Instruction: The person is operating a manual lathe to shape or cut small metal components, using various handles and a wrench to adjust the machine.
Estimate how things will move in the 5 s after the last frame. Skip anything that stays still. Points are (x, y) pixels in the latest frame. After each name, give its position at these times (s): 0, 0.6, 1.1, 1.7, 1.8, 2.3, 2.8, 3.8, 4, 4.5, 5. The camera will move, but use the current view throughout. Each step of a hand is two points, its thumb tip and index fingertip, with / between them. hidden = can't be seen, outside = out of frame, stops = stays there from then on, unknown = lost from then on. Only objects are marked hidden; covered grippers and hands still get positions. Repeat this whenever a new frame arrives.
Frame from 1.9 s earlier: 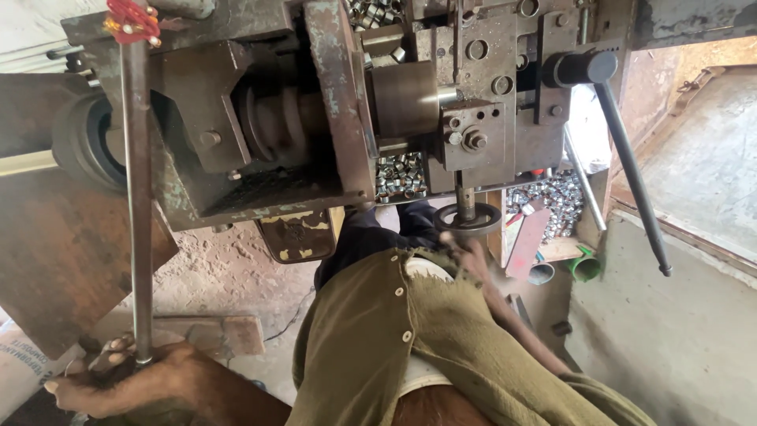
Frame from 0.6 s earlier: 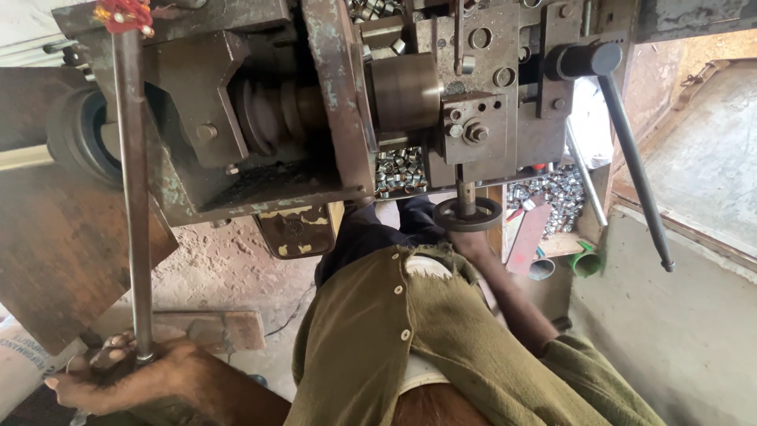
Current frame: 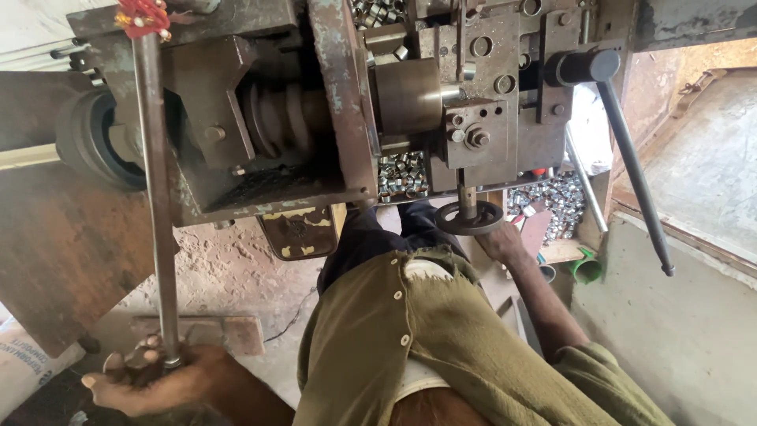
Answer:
left hand: (120, 362)/(94, 370) (58, 384)/(89, 352) (61, 385)/(89, 354) (66, 383)/(92, 355) (65, 383)/(92, 354) (73, 385)/(98, 356) (63, 383)/(84, 352) (61, 384)/(90, 361) (60, 383)/(93, 360) (61, 386)/(91, 362) (65, 383)/(87, 359)
right hand: (463, 223)/(454, 219) (454, 230)/(457, 220) (515, 221)/(483, 237) (480, 227)/(467, 235) (451, 228)/(445, 225) (453, 229)/(444, 232) (455, 240)/(455, 228) (521, 224)/(489, 242) (524, 223)/(491, 239) (525, 219)/(497, 244) (469, 229)/(463, 227)

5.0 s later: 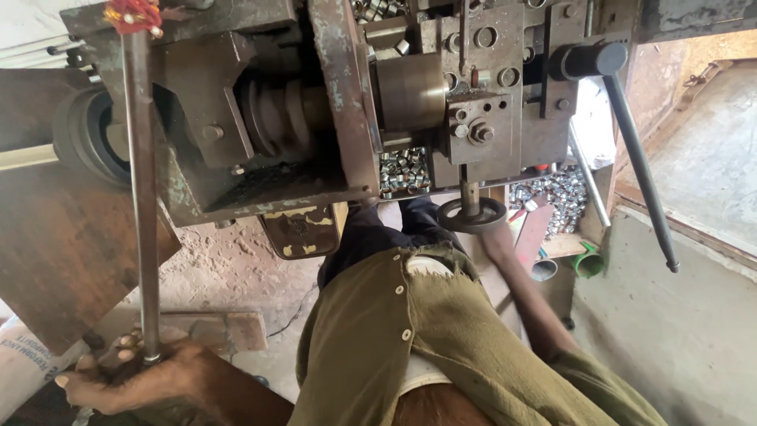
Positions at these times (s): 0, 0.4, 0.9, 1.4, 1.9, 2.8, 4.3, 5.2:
left hand: (66, 378)/(88, 353) (85, 383)/(106, 353) (60, 379)/(85, 349) (59, 379)/(86, 353) (58, 381)/(87, 355) (71, 384)/(98, 354) (63, 376)/(83, 351) (61, 378)/(91, 354)
right hand: (473, 222)/(466, 219) (459, 219)/(454, 215) (474, 225)/(477, 204) (503, 219)/(477, 233) (526, 216)/(493, 234) (454, 234)/(446, 233) (519, 218)/(486, 238) (486, 219)/(475, 229)

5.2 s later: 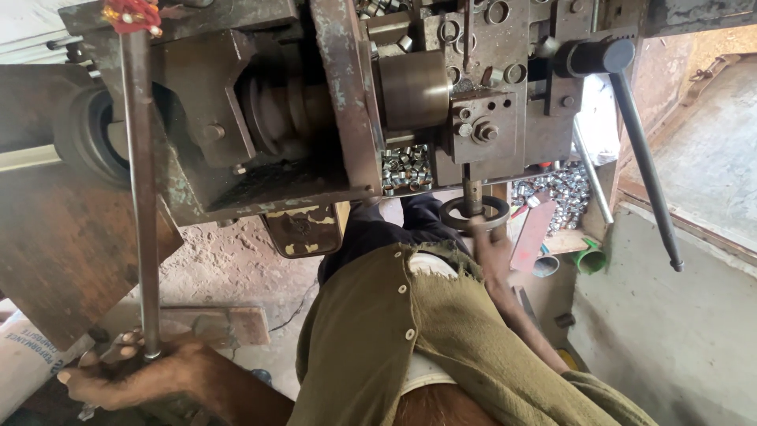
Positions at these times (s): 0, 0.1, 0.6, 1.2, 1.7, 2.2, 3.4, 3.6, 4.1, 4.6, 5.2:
left hand: (61, 378)/(91, 354) (64, 379)/(92, 353) (71, 383)/(98, 357) (59, 374)/(86, 349) (58, 379)/(84, 354) (58, 379)/(91, 355) (94, 369)/(70, 361) (58, 379)/(76, 350) (62, 380)/(85, 353) (59, 380)/(91, 353) (71, 383)/(90, 355)
right hand: (486, 216)/(474, 226) (454, 219)/(457, 218) (453, 228)/(444, 221) (474, 224)/(473, 210) (492, 219)/(471, 232) (526, 212)/(493, 228) (464, 211)/(460, 214) (455, 231)/(457, 216) (461, 229)/(458, 226) (524, 212)/(492, 231) (453, 216)/(451, 216)

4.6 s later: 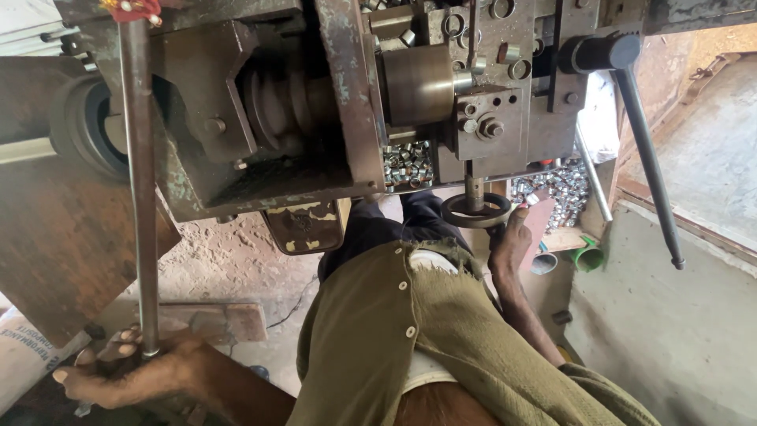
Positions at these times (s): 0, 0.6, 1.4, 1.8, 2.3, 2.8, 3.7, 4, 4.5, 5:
left hand: (60, 379)/(92, 352) (71, 382)/(91, 354) (130, 335)/(77, 371) (65, 377)/(94, 352) (62, 378)/(92, 351) (61, 377)/(94, 350) (74, 383)/(103, 353) (98, 369)/(69, 362) (59, 378)/(85, 352) (57, 379)/(87, 352)
right hand: (527, 211)/(495, 230) (456, 214)/(453, 214) (462, 212)/(456, 209) (482, 220)/(477, 215) (516, 212)/(484, 227) (529, 211)/(500, 235) (450, 224)/(447, 216) (445, 215)/(447, 212) (444, 230)/(448, 222) (520, 213)/(487, 228)

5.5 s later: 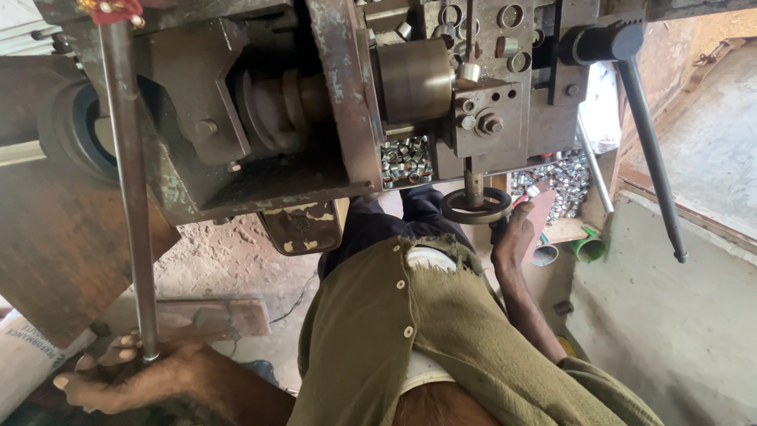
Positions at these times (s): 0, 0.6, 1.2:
left hand: (64, 385)/(94, 355) (62, 383)/(90, 358) (126, 346)/(72, 374)
right hand: (532, 205)/(499, 226) (483, 211)/(480, 207) (452, 210)/(451, 205)

